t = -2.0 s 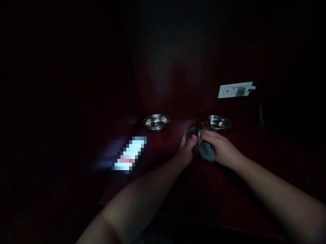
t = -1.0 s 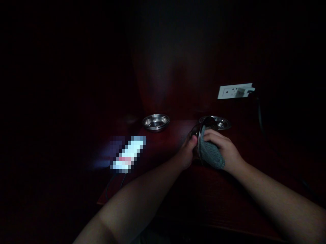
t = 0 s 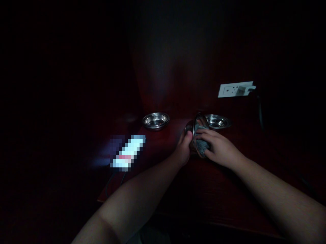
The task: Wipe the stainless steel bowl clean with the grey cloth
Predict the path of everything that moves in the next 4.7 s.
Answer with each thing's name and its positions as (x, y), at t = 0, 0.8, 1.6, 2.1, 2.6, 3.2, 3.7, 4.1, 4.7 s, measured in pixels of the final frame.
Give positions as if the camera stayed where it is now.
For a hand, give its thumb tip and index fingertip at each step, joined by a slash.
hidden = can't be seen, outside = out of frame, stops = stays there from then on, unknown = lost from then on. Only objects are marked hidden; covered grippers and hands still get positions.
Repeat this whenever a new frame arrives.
stainless steel bowl: (196, 134) (196, 133) (202, 138) (196, 133) (199, 135) (201, 137) (195, 132) stops
grey cloth: (202, 142) (209, 153) (209, 146) (204, 149) (210, 153) (205, 143) (202, 147) (211, 146) (203, 146)
left hand: (189, 131)/(196, 127) (189, 132)/(195, 127) (195, 134)/(203, 131) (191, 132)/(195, 127) unknown
right hand: (205, 148)/(194, 139) (198, 154)/(199, 154) (204, 143)/(198, 139) (204, 149)/(196, 146) (198, 155)/(200, 154) (204, 144)/(197, 133) (202, 150)/(193, 145) (199, 151)/(195, 142) (206, 149)/(193, 141)

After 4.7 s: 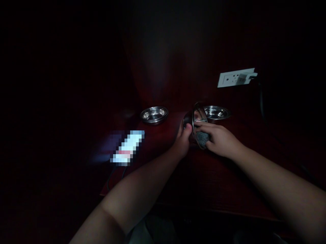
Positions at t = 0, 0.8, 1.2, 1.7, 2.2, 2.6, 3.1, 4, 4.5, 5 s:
stainless steel bowl: (195, 125) (196, 127) (196, 128) (192, 125) (193, 126) (199, 127) (205, 130) (195, 126) (192, 126) (201, 128)
grey cloth: (202, 138) (208, 135) (202, 137) (201, 141) (211, 137) (221, 128) (218, 139) (221, 117) (204, 142) (218, 132)
right hand: (206, 140)/(192, 133) (197, 144)/(189, 127) (205, 141)/(188, 125) (209, 143)/(190, 138) (199, 142)/(190, 133) (203, 130)/(198, 120) (202, 135)/(199, 136) (215, 122)/(212, 117) (204, 142)/(191, 141) (205, 134)/(202, 132)

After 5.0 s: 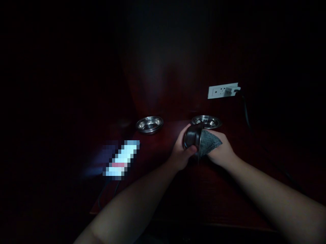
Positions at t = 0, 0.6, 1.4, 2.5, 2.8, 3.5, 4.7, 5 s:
stainless steel bowl: (194, 139) (187, 136) (188, 136) (189, 140) (188, 138) (186, 136) stops
grey cloth: (209, 142) (198, 151) (198, 142) (205, 141) (203, 145) (199, 153) (198, 152) (197, 152)
left hand: (195, 148)/(191, 125) (187, 139)/(182, 124) (183, 134)/(188, 129) (184, 136)/(187, 127) (184, 136)/(187, 127) (182, 134)/(182, 126) (183, 135)/(181, 126) (185, 135)/(181, 125)
right hand: (197, 145)/(195, 143) (199, 152)/(189, 153) (204, 145)/(189, 137) (196, 143)/(196, 139) unknown

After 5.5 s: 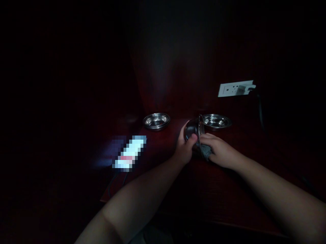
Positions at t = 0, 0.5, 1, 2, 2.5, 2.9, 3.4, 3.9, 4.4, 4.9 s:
grey cloth: (205, 150) (206, 151) (206, 150) (214, 135) (207, 151) stops
left hand: (195, 134)/(191, 123) (195, 133)/(191, 122) (195, 133)/(192, 122) (196, 132)/(193, 123) (191, 131)/(193, 126) (189, 130)/(192, 126) (190, 131)/(192, 126) (192, 132)/(192, 125) stops
right hand: (208, 152)/(194, 149) (208, 152)/(197, 152) (207, 150)/(194, 148) (217, 140)/(208, 127) (209, 154)/(199, 154) (208, 152)/(195, 151) (207, 151)/(190, 143) (205, 151)/(190, 144) (204, 151)/(191, 144) (201, 151)/(192, 145)

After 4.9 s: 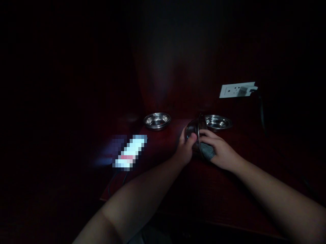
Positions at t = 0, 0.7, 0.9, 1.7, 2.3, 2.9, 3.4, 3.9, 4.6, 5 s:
grey cloth: (207, 150) (210, 152) (210, 152) (228, 132) (208, 141) (206, 149) (206, 150) (207, 149) (209, 146) (210, 143)
left hand: (194, 133)/(195, 126) (197, 134)/(198, 128) (197, 134)/(198, 128) (205, 140)/(199, 122) (193, 135)/(196, 124) (195, 134)/(193, 123) (196, 133)/(193, 122) (196, 133)/(192, 122) (199, 136)/(195, 122) (200, 136)/(194, 122)
right hand: (201, 151)/(192, 145) (204, 153)/(194, 150) (204, 154)/(194, 151) (218, 127)/(217, 120) (206, 140)/(196, 135) (210, 147)/(195, 141) (209, 148)/(195, 143) (209, 149)/(199, 145) (209, 147)/(199, 142) (210, 148)/(199, 140)

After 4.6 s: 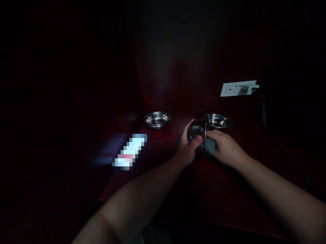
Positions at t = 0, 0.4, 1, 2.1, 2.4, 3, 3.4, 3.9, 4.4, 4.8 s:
grey cloth: (210, 146) (211, 143) (229, 126) (215, 142) (212, 153) (225, 131) (208, 145) (214, 150) (220, 134) (209, 150)
right hand: (210, 146)/(200, 141) (211, 147)/(201, 139) (223, 135)/(219, 121) (213, 138)/(205, 130) (207, 148)/(197, 147) (219, 131)/(215, 122) (209, 148)/(195, 142) (206, 154)/(204, 155) (216, 135)/(210, 127) (207, 149)/(194, 143)

